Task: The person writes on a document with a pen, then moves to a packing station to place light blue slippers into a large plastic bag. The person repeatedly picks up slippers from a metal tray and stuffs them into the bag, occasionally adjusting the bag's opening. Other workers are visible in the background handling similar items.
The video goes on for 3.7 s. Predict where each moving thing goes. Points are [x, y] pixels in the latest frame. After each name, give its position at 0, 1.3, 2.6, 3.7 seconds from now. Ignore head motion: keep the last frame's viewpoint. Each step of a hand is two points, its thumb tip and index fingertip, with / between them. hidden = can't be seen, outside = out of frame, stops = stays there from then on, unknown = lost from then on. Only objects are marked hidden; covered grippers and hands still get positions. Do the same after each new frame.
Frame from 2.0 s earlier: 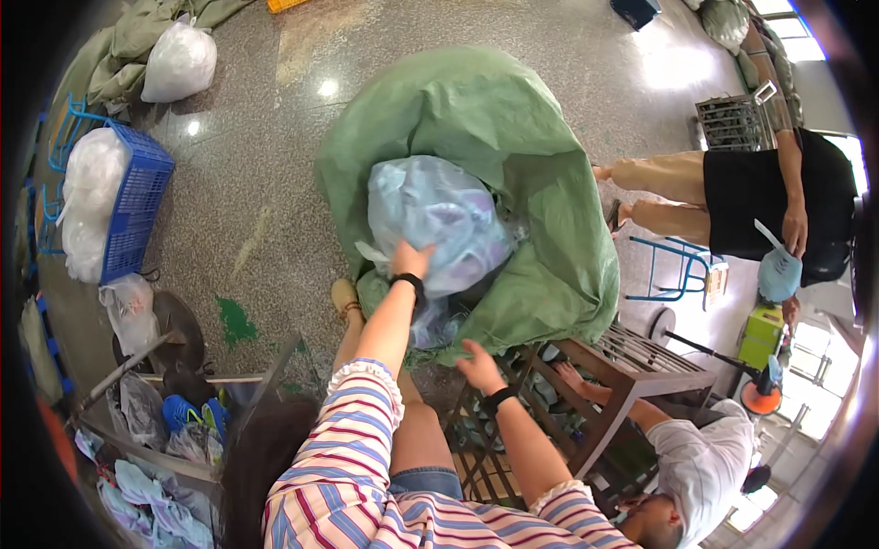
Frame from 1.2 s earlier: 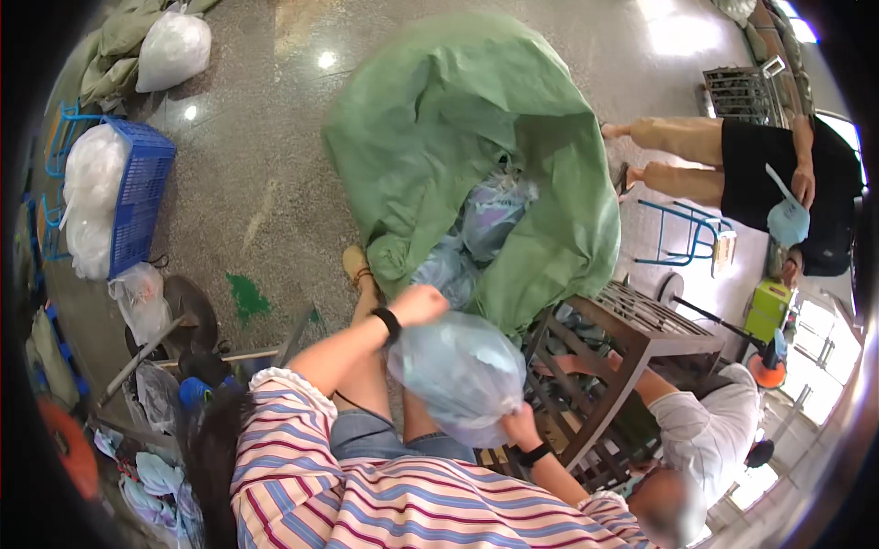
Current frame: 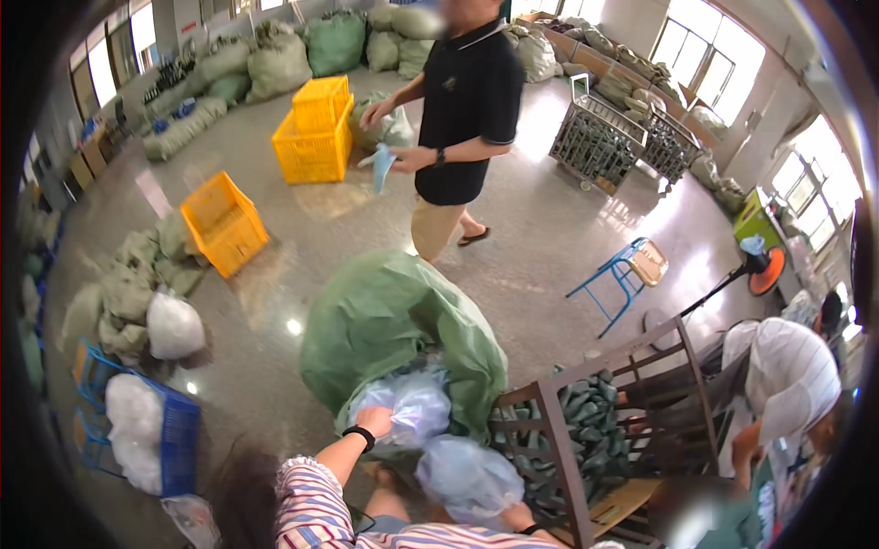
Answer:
knotted translucent bag of shoe uppers: [470, 478] outside hidden hidden
translucent plastic bag of shoe uppers: [405, 409] [436, 437] outside outside
left hand: [389, 419]/[388, 421] [415, 424]/[413, 419] unknown

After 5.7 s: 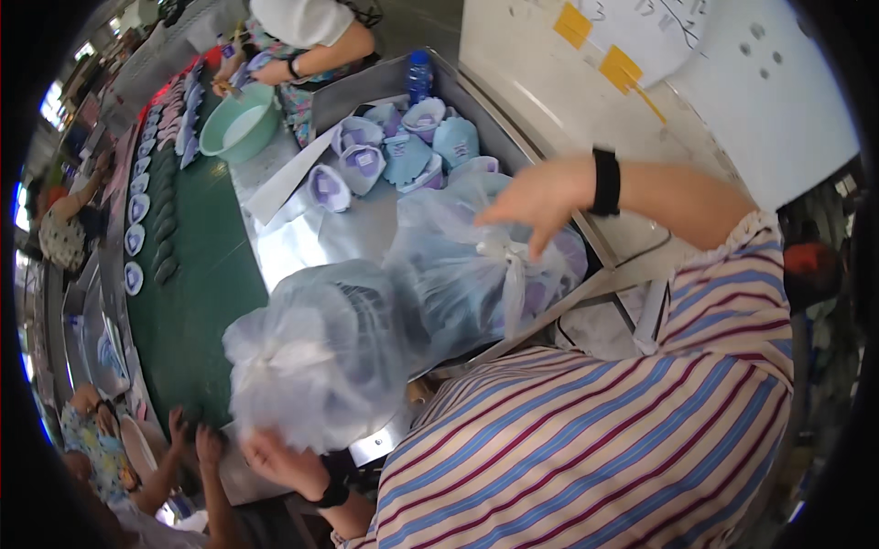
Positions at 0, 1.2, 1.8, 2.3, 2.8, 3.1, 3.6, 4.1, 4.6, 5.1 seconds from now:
translucent plastic bag of shoe uppers: [323, 354] [321, 378] [343, 372] [343, 362] [336, 396] [336, 411] [343, 402] [331, 384] [329, 391] [338, 393]
left hand: [269, 426]/[260, 418] [368, 405]/[362, 403] [376, 386]/[353, 379] [355, 386]/[345, 386] [368, 413]/[347, 408] [368, 391]/[352, 389] [345, 415]/[329, 407] [333, 451]/[326, 454] [316, 509]/[308, 518] [397, 455]/[385, 455]
right hand: [539, 259]/[484, 224] [328, 345]/[310, 332] [381, 386]/[374, 377] [368, 389]/[345, 374] [316, 359]/[323, 347] [354, 348]/[343, 351] [345, 339]/[345, 334] [325, 269]/[291, 276] [370, 308]/[357, 305] [420, 287]/[412, 291]

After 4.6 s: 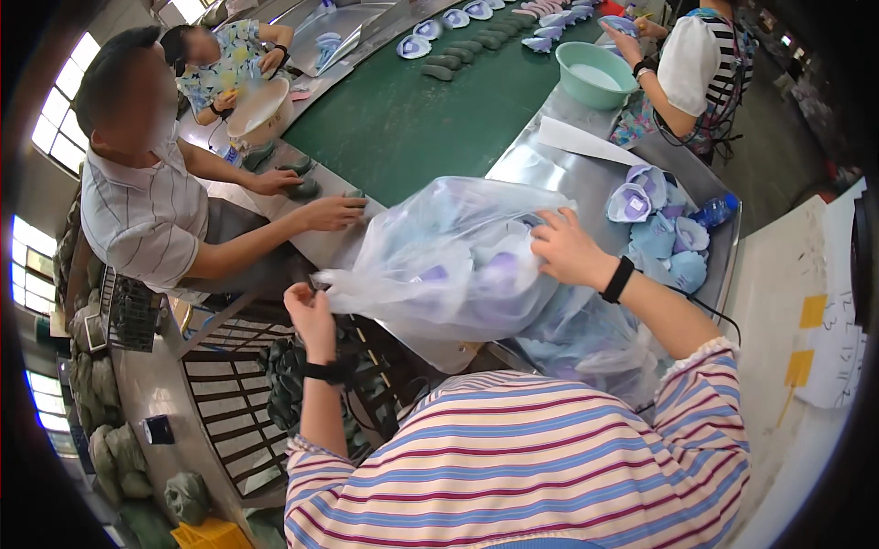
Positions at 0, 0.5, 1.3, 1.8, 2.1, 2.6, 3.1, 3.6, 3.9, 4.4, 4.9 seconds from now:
translucent plastic bag of shoe uppers: [453, 261] [457, 270] [454, 259] [465, 256] [470, 261] [472, 279] [464, 280] [480, 267] stops
stack of light blue shoe uppers: hidden [499, 267] [499, 267] [499, 267] [499, 267] [499, 267] [502, 281] [464, 265] [477, 253] [472, 257] [423, 233]
left hand: [321, 286]/[308, 281] [410, 344]/[406, 333] [401, 332]/[407, 324] [414, 344]/[414, 309] [437, 339]/[448, 318] [450, 395]/[447, 389] [512, 330]/[509, 274] [426, 266]/[419, 250] [437, 242]/[437, 233] [475, 286]/[427, 245] [411, 264]/[376, 232]
right hand: [543, 266]/[541, 254] [581, 300]/[573, 295] [546, 289]/[534, 243] [548, 272]/[539, 234] [554, 336]/[549, 320] [555, 349]/[557, 342] [543, 370]/[534, 342] [554, 348]/[545, 313] [506, 235]/[513, 180] [494, 211]/[498, 214] [600, 207]/[575, 201]

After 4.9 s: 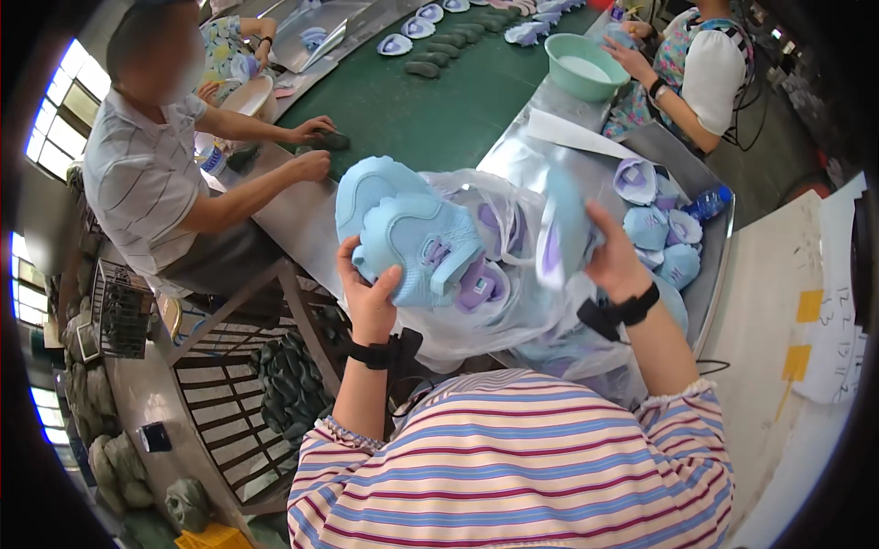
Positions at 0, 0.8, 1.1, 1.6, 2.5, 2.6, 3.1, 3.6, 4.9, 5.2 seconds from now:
stack of light blue shoe uppers: [409, 236] [481, 259] [485, 289] [484, 273] [520, 289] [478, 252] [414, 246] hidden hidden hidden
pile of blue and purple shoe uppers: [659, 222] [659, 222] [659, 222] [659, 222] [659, 222] [659, 222] [659, 222] [659, 222] [608, 210] [552, 162]
light blue shoe upper with purple lining: [563, 231] [518, 282] [504, 339] [535, 352] [504, 326] [535, 297] [573, 218] [659, 287] stops
left hand: [398, 269]/[359, 236] [447, 304]/[448, 290] [421, 340]/[430, 338] [444, 334]/[438, 306] [480, 314]/[480, 252] [440, 257]/[452, 225] [412, 234]/[443, 211] unknown
right hand: [594, 203]/[566, 197] [540, 297]/[546, 231] [545, 349]/[556, 288] [582, 339]/[593, 328] [561, 300]/[572, 288] [606, 279]/[618, 260] [620, 246]/[621, 220] [546, 231]/[535, 207] [623, 247]/[639, 230] [554, 170]/[570, 166]

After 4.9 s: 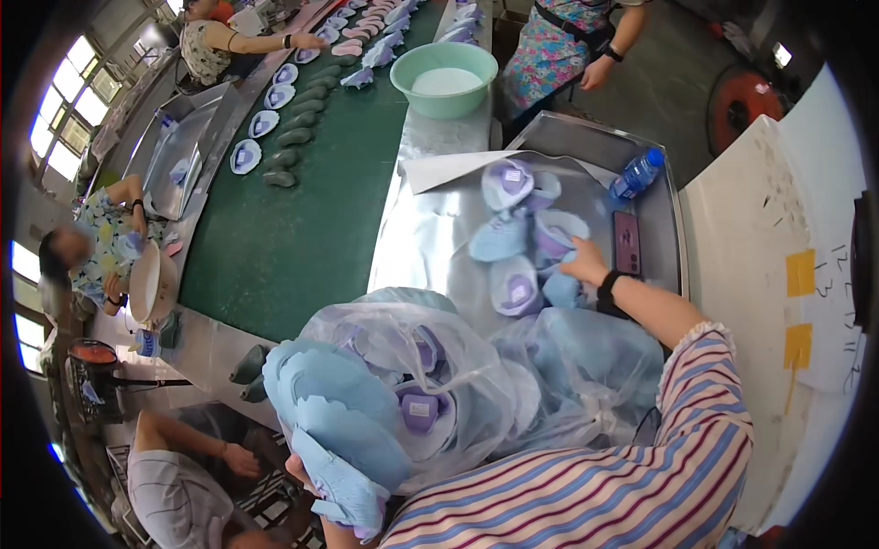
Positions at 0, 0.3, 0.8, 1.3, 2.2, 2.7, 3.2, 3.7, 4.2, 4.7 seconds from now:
stack of light blue shoe uppers: hidden hidden hidden hidden hidden hidden [370, 395] [453, 456] [561, 232] [595, 265]
pile of blue and purple shoe uppers: [529, 240] [445, 222] [396, 198] stops
light blue shoe upper with purple lining: [615, 306] [615, 306] [615, 306] [580, 249] [324, 219] stops
light blue shoe upper with purple laces: hidden hidden hidden hidden hidden hidden hidden [340, 350] [322, 378] [326, 410]
right hand: [561, 271]/[572, 239] [452, 228]/[470, 208] [523, 233]/[520, 220] [590, 261]/[590, 264] [563, 324]/[575, 328] [501, 355]/[503, 338] [449, 443]/[405, 334] [477, 452]/[478, 399] [574, 243]/[596, 173] [614, 252]/[602, 230]

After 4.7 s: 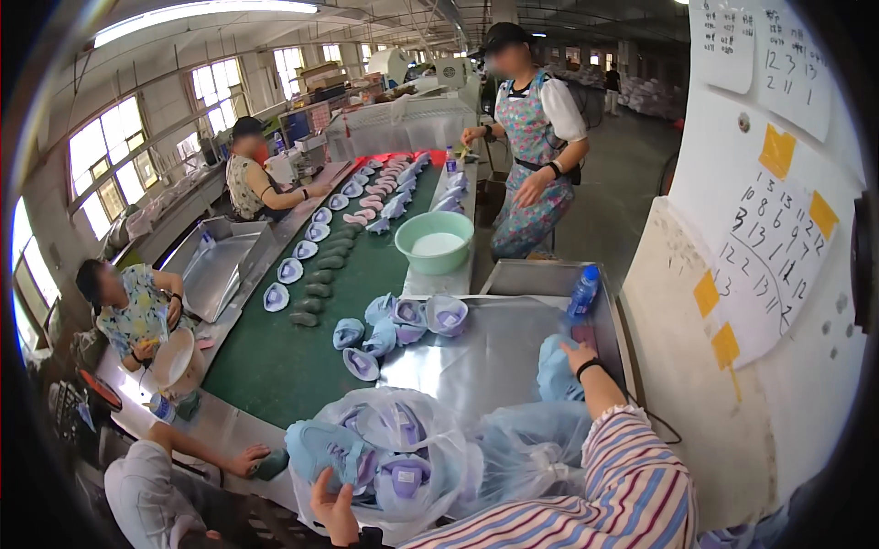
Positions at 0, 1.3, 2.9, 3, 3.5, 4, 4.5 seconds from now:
light blue shoe upper with purple laces: [330, 456] [305, 519] [317, 507] [315, 496] [344, 476] [358, 471] [384, 487]
light blue shoe upper with purple laces: [405, 483] [405, 483] [365, 463] [365, 458] [405, 466] [407, 426] [519, 447]
left hand: [348, 487]/[330, 468] [298, 529]/[298, 527] [311, 526]/[312, 518] [310, 519]/[310, 509] [346, 503]/[352, 486] [361, 497]/[367, 489] [375, 509]/[386, 503]
right hand: [574, 356]/[562, 342] [441, 428]/[438, 420] [379, 413]/[400, 428] [384, 410]/[404, 425] [391, 414]/[395, 429] [432, 425]/[426, 409] [535, 474]/[527, 471]

